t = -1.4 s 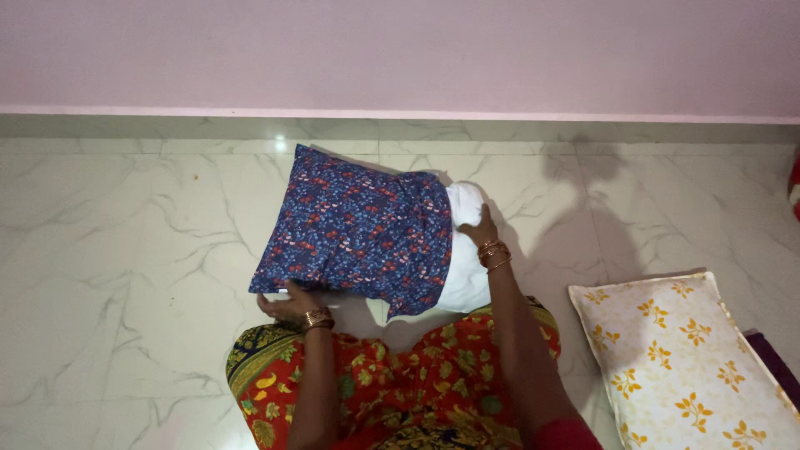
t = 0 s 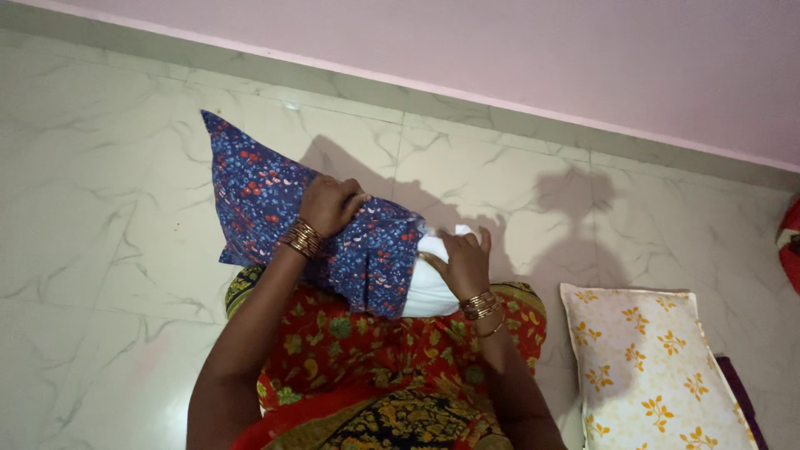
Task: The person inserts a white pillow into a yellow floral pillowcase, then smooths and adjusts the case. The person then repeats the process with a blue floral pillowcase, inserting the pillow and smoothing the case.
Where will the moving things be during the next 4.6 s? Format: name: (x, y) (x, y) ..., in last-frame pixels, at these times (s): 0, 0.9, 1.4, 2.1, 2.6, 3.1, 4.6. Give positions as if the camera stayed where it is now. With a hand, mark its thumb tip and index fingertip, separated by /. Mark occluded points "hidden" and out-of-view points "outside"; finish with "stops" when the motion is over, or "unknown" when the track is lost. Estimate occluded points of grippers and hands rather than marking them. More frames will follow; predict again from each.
blue floral pillowcase: (319, 238) (357, 223) (360, 226) (342, 225) (366, 191) (380, 169) (367, 188)
white pillow: (432, 278) (481, 263) (481, 244) (478, 261) (486, 216) (494, 192) (498, 212)
left hand: (369, 197)/(358, 196) (343, 168)/(332, 157) (281, 173)/(283, 174) (209, 150)/(220, 153) (283, 186)/(283, 193) (316, 219)/(298, 233) (287, 202)/(297, 221)
right hand: (421, 256)/(439, 225) (499, 269)/(508, 260) (451, 255)/(477, 214) (474, 242)/(483, 234) (496, 217)/(511, 200) (469, 260)/(492, 226) (476, 274)/(491, 260)

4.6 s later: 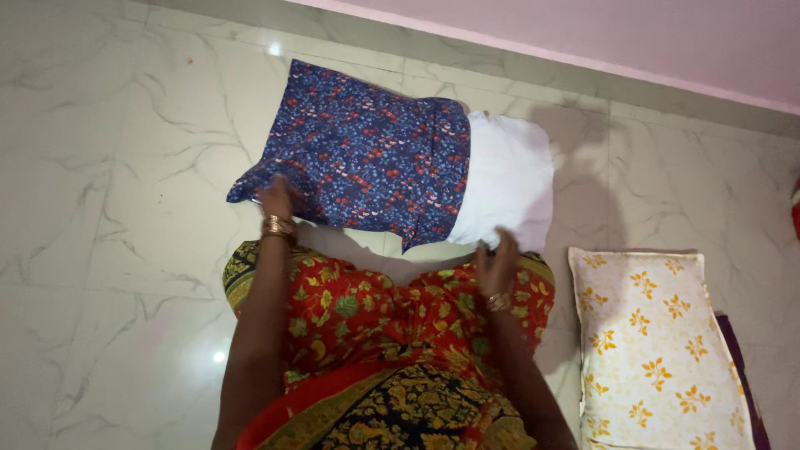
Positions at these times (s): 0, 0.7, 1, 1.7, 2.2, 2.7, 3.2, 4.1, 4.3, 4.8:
blue floral pillowcase: (362, 154) (357, 153) (355, 153) (350, 157) (349, 170) (310, 168) (159, 126) (391, 195) (393, 191) (432, 194)
white pillow: (504, 181) (498, 181) (495, 182) (497, 190) (494, 195) (473, 215) (437, 201) (552, 207) stops
left hand: (277, 170)/(288, 190) (333, 196)/(335, 212) (305, 194)/(324, 194) (279, 179)/(296, 183) (268, 177)/(284, 179) (204, 185)/(226, 169) (265, 138)/(252, 118) (416, 300)/(420, 287) (413, 299)/(420, 286) (372, 252)/(365, 231)
right hand: (478, 246)/(495, 231) (468, 216)/(454, 223) (465, 220)/(467, 219) (507, 219)/(503, 223) (527, 229)/(520, 236) (540, 230)/(528, 239) (479, 236)/(472, 236) (471, 231)/(503, 209) (457, 246)/(469, 213) (574, 256)/(586, 251)

